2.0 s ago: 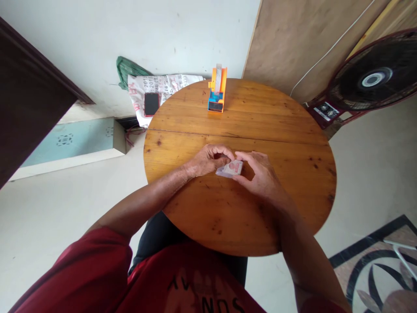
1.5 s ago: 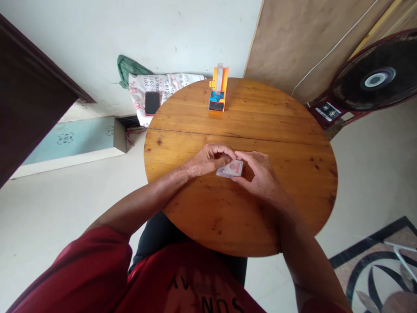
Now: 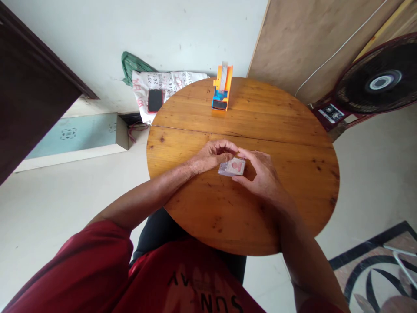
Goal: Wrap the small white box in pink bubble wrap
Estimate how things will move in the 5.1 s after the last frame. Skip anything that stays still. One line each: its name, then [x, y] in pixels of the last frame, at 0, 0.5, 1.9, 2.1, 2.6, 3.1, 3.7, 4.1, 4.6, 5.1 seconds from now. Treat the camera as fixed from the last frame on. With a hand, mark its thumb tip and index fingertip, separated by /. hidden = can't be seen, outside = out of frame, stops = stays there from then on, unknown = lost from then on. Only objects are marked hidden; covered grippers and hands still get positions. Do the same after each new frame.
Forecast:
left hand: [238, 157]/[237, 153] [238, 159]/[237, 154] [233, 147]/[231, 146] [232, 148]/[231, 146] [231, 148]/[230, 147] [231, 148]/[230, 147] [231, 148]/[230, 148] [230, 148]/[229, 148] [230, 147]/[229, 147] [231, 151]/[231, 149]
right hand: [235, 175]/[235, 149] [234, 173]/[235, 149] [251, 163]/[249, 148] [258, 157]/[252, 153] [254, 157]/[250, 159] [252, 158]/[253, 165] [253, 158]/[248, 159] [254, 160]/[248, 161] [252, 160]/[248, 161] [251, 162]/[247, 165]

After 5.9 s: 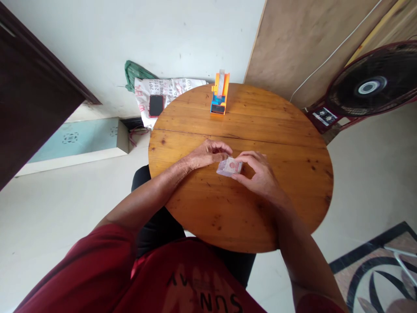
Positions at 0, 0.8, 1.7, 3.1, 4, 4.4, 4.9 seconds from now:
left hand: [231, 158]/[232, 155] [231, 158]/[231, 154] [230, 159]/[231, 155] [233, 169]/[236, 161] [230, 170]/[237, 161] stops
right hand: [234, 173]/[234, 164] [234, 172]/[234, 163] [234, 165]/[235, 165] [238, 164]/[235, 166] stops

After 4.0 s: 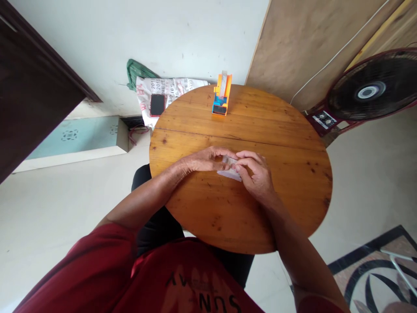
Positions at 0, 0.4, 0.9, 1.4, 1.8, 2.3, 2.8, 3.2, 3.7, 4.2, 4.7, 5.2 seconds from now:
left hand: [231, 171]/[238, 162] [232, 169]/[239, 163] [232, 170]/[240, 164] [233, 170]/[240, 164] [232, 171]/[240, 163] [233, 171]/[240, 163] [238, 169]/[241, 165] [236, 168]/[240, 164] [234, 172]/[241, 165] [232, 178]/[239, 164] [231, 180]/[242, 156] [236, 173]/[235, 155]

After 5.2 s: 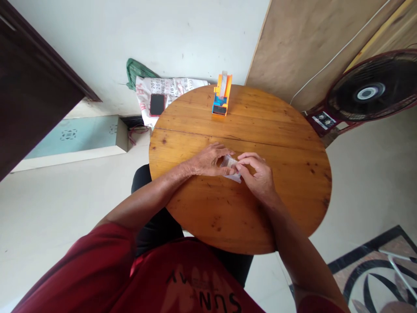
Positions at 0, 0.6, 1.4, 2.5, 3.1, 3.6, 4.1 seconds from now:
pink bubble wrap sheet: [233, 170] [235, 169] [236, 167] [239, 166] stops
left hand: [235, 173]/[235, 156] [234, 177]/[240, 154] [233, 180]/[241, 152] [229, 185]/[242, 145] [230, 186]/[242, 146] [230, 188]/[242, 147] [235, 164]/[245, 146]
right hand: [238, 164]/[237, 167] [245, 161]/[242, 164] [251, 159]/[247, 160] [263, 154]/[259, 156] [265, 153]/[264, 154] [268, 151]/[266, 153] [266, 141]/[266, 144]

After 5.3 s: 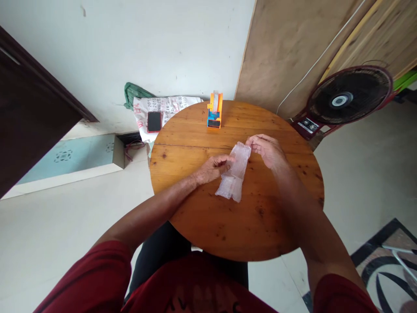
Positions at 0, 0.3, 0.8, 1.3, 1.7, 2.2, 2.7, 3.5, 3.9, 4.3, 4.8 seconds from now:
pink bubble wrap sheet: [235, 173] [235, 173] [237, 178] [240, 175] [241, 173] [242, 171] [244, 172] [238, 164] stops
left hand: [235, 168]/[237, 165] [238, 171]/[240, 164] [247, 167]/[250, 160] [239, 155]/[239, 156] [238, 153]/[236, 153] [237, 152]/[234, 150] [242, 164]/[234, 155] [224, 141]/[217, 145] [220, 142]/[217, 144] [216, 143]/[216, 141] [218, 149]/[222, 142]
right hand: [252, 137]/[252, 140] [270, 140]/[268, 143] [250, 153]/[253, 159] [257, 153]/[256, 159] [260, 153]/[260, 158] [262, 151]/[263, 155] [261, 149]/[254, 152] [267, 147]/[266, 153] [266, 147]/[264, 152] [264, 149]/[263, 151] [259, 153]/[261, 149]

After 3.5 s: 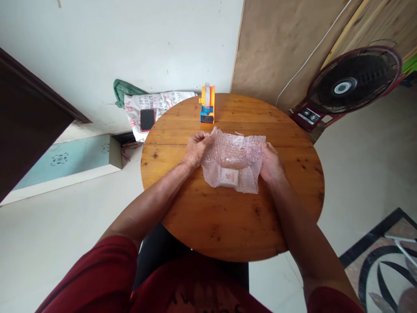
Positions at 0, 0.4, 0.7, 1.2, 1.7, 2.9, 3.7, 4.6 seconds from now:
pink bubble wrap sheet: [233, 162] [235, 158] [234, 159] [233, 160] [233, 161] [229, 177] [224, 175] [223, 168]
small white box: [229, 177] [229, 177] [229, 177] [229, 177] [229, 177] [229, 177] [229, 177] [251, 173]
left hand: [217, 138]/[210, 142] [213, 139]/[211, 141] [210, 140]/[210, 138] [213, 146]/[216, 139] [230, 161]/[217, 165] [234, 214]/[231, 215] [233, 211]/[235, 203] [236, 195]/[242, 193]
right hand: [263, 142]/[263, 149] [263, 142]/[261, 147] [261, 144]/[260, 147] [256, 149]/[258, 144] [255, 149]/[256, 144] [256, 150]/[256, 145] [244, 169]/[238, 164] [245, 177]/[244, 168]

